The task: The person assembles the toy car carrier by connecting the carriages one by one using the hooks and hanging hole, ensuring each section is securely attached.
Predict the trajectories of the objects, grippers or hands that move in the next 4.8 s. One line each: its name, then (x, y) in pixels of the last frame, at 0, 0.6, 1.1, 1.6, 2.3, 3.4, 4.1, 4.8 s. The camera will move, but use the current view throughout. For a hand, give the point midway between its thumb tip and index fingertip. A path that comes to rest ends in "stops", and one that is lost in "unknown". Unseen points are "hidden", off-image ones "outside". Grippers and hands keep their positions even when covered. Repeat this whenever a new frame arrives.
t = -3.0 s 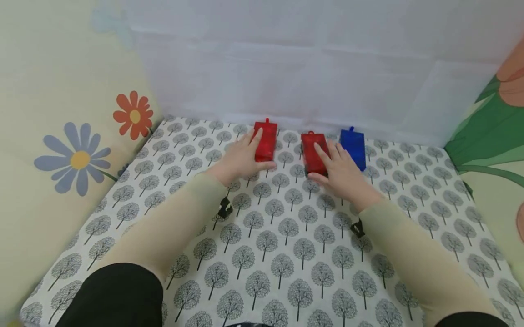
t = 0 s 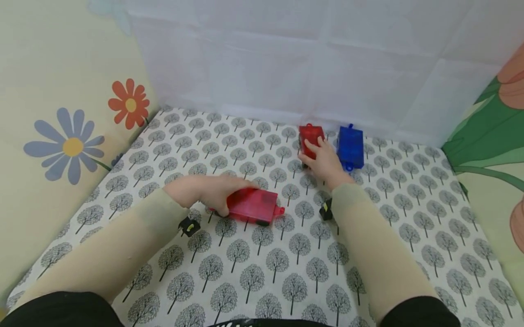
red toy carriage: (312, 144) (312, 144) (310, 146) (309, 147) (314, 146) (314, 191) (316, 208) (316, 215)
left hand: (227, 199) (242, 202) stops
right hand: (285, 147) (285, 147) (296, 144) (288, 148) (303, 149) (305, 189) (307, 206) (306, 213)

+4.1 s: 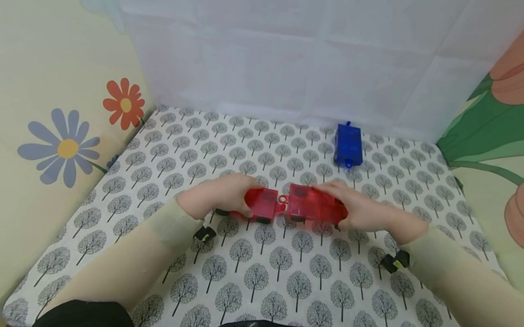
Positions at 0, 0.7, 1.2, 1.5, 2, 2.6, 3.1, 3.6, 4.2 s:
red toy carriage: (318, 205) (318, 213) stops
left hand: (243, 200) (243, 200) (242, 200) (242, 200) (259, 199) (295, 215) stops
right hand: (309, 203) (308, 211) (307, 212) (305, 213) (305, 212) (305, 214) (306, 213) (304, 198) (331, 138)

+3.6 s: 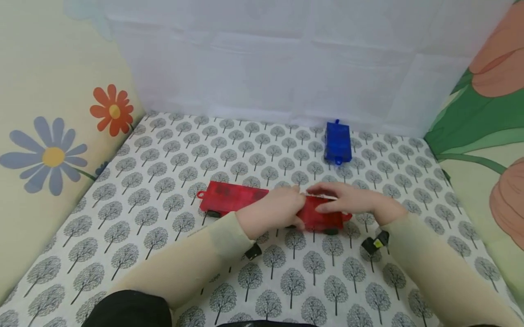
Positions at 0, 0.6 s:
right hand: (295, 196) (320, 136)

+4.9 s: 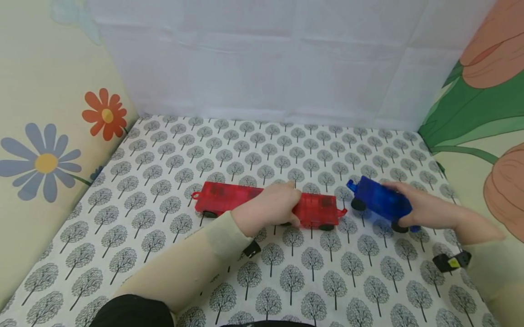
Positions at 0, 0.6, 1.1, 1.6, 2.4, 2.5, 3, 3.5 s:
blue toy carriage: (383, 202) (386, 202) (382, 203) (382, 203) (389, 209) (386, 211) (381, 214) (379, 218)
right hand: (369, 201) (363, 193) (363, 188) (363, 200) (362, 208) (358, 211) (352, 213) (350, 216)

